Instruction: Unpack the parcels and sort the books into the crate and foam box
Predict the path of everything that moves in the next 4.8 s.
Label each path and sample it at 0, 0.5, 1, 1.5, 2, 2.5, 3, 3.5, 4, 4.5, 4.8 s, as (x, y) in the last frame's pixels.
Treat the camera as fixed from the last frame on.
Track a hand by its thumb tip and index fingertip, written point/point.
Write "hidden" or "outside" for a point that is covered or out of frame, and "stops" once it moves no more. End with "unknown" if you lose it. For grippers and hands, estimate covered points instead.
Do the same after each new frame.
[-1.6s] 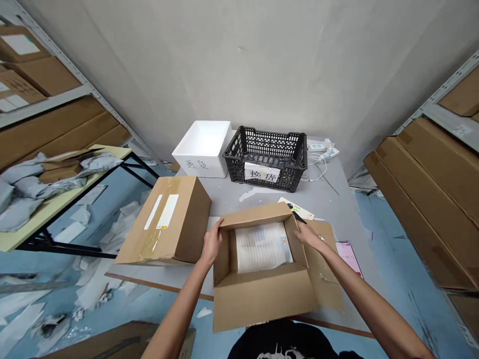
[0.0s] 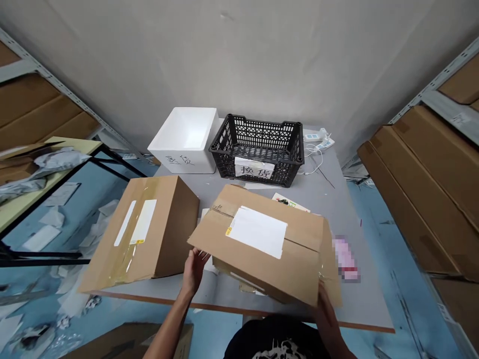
small brown cardboard box with white label: (258, 244) (260, 269) (266, 274) (285, 276) (285, 274) (284, 272) (285, 271) (285, 271) (283, 273) (279, 272) (276, 274)
yellow and black utility knife: (297, 219) (297, 219) (288, 212) (290, 206) (236, 225) (233, 224) (233, 225) (237, 224) (243, 226) (249, 236) (248, 243)
left hand: (195, 252)/(209, 251) (204, 251)/(202, 245) (232, 257)/(212, 252) (258, 256)/(241, 248) (257, 258)/(253, 252) (256, 258)/(253, 252) (255, 259)/(253, 251) (255, 259)/(253, 253) (252, 258)/(252, 252) (250, 247)/(240, 234) (248, 249)/(240, 237)
right hand: (311, 305)/(301, 283) (314, 294)/(318, 309) (295, 221)/(295, 212) (299, 209)/(296, 204) (249, 219)/(246, 224) (248, 219)/(246, 220) (242, 213)/(248, 218) (252, 209)/(247, 219) (260, 211)/(262, 217) (266, 244)/(269, 246) (263, 252)/(265, 254)

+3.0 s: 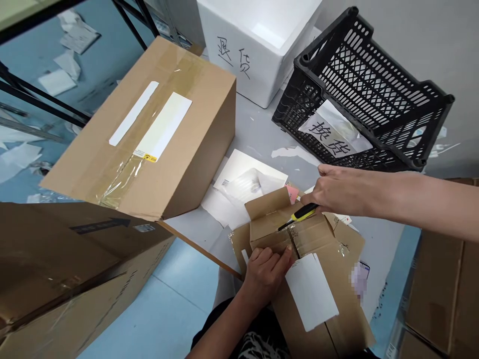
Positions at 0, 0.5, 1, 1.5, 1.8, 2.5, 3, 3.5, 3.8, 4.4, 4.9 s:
small brown cardboard box with white label: (308, 282) (308, 282) (306, 283) (305, 283) (300, 283) (300, 281) (302, 276) (303, 272) (294, 259) (315, 244) (292, 224)
yellow and black utility knife: (301, 214) (305, 215) (319, 227) (312, 240) (302, 244) (309, 281) outside outside (382, 353) (391, 286) (379, 268)
left hand: (289, 258)/(291, 249) (288, 258)/(290, 251) (286, 256)/(289, 249) (290, 242)/(284, 219) (286, 243)/(281, 222) (284, 244)/(279, 222) (284, 243)/(279, 220) (281, 239)/(269, 217) (263, 233)/(247, 212) (328, 211)/(332, 175) (275, 176)/(273, 169)
right hand: (309, 197)/(308, 206) (328, 201)/(305, 205) (346, 215)/(336, 221) (320, 258)/(320, 260) (311, 264)/(306, 262) (315, 303)/(312, 301) outside outside (383, 348)/(356, 320) (399, 287)/(360, 263) (382, 267)/(354, 246)

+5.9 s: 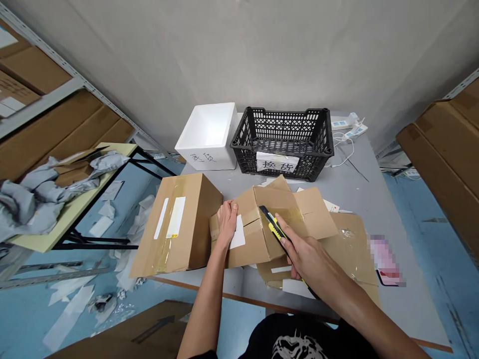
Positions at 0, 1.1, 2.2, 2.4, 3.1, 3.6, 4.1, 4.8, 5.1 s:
small brown cardboard box with white label: (262, 225) (265, 229) (278, 242) (280, 247) (284, 250) (281, 253) (284, 255) (287, 271) (288, 267)
yellow and black utility knife: (275, 227) (286, 251) (364, 258) (339, 220) (321, 201) stops
left hand: (233, 205)/(235, 205) (240, 206)/(242, 207) (288, 210)/(280, 210) (290, 217)/(279, 215) (277, 242)/(274, 216) (283, 245)/(281, 217) (277, 224)/(277, 217) (290, 253)/(299, 247) (291, 245)/(289, 233)
right hand: (284, 241)/(277, 218) (299, 267)/(286, 239) (375, 269)/(365, 246) (349, 228)/(341, 210) (322, 212)/(319, 203) (311, 251)/(321, 227) (316, 251)/(323, 229) (325, 266)/(337, 226) (317, 260)/(311, 231)

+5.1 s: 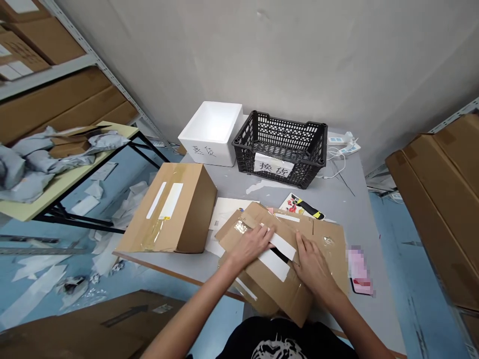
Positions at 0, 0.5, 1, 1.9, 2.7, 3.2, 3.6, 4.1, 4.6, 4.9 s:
small brown cardboard box with white label: (268, 261) (258, 267) (257, 252) (259, 248) (255, 249) (251, 250) (250, 243) (250, 245) (250, 254) (248, 258)
yellow and black utility knife: (308, 208) (308, 208) (308, 208) (312, 208) (307, 226) (309, 229) (318, 230) (308, 214) (319, 226) (319, 226)
left hand: (274, 241)/(274, 230) (260, 221)/(250, 212) (283, 235)/(273, 238) (284, 241)/(279, 246) (280, 243)/(275, 250) (277, 242)/(271, 248) (273, 229)/(269, 237) (284, 250)/(286, 238) (240, 250)/(240, 233) (234, 252)/(237, 230)
right hand: (296, 258)/(294, 231) (277, 285)/(282, 253) (294, 246)/(295, 226) (308, 212)/(304, 208) (314, 228)/(300, 222) (314, 229)/(300, 227) (323, 230)/(310, 226) (311, 220)/(308, 212) (289, 249)/(285, 233) (289, 244)/(284, 231)

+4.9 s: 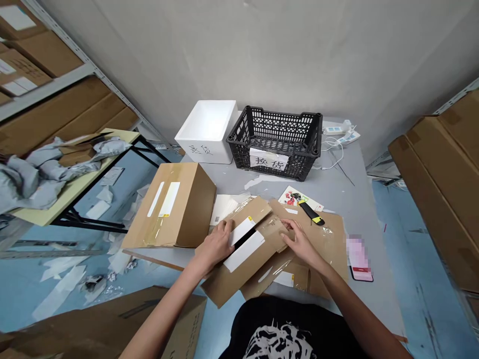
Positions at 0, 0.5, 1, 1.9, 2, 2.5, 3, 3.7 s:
small brown cardboard box with white label: (243, 249) (258, 251) (260, 245) (287, 231) (283, 238) (283, 255) (280, 270) (260, 230)
left hand: (230, 244)/(233, 223) (222, 217)/(226, 220) (244, 224)/(253, 221) (301, 276)/(309, 259) (299, 280)/(305, 266) (283, 290)/(284, 273) (241, 229)/(237, 231) (230, 200)/(224, 196)
right hand: (283, 234)/(279, 222) (322, 249)/(311, 253) (289, 235)/(303, 205) (322, 269)/(317, 261) (323, 284)/(319, 275) (350, 290)/(340, 278) unknown

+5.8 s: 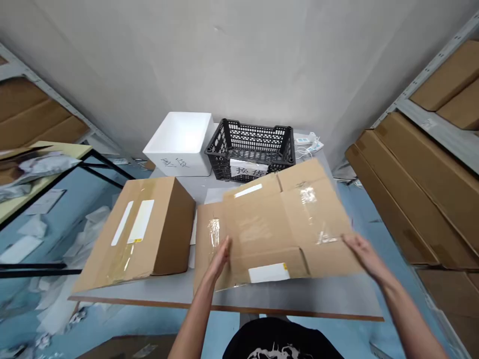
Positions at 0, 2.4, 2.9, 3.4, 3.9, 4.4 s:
large taped cardboard box with two white labels: (139, 229) (147, 234) (151, 233) (148, 237) (165, 266) (192, 258)
yellow and black utility knife: hidden (287, 225) (290, 218) (217, 212) (224, 209) (278, 223)
flattened brown cardboard box: (288, 224) (267, 257) stops
left hand: (228, 238)/(232, 237) (141, 220)/(114, 216) (146, 221)/(115, 217) (139, 228)/(110, 224) (157, 263)/(130, 244) (196, 252)/(178, 233)

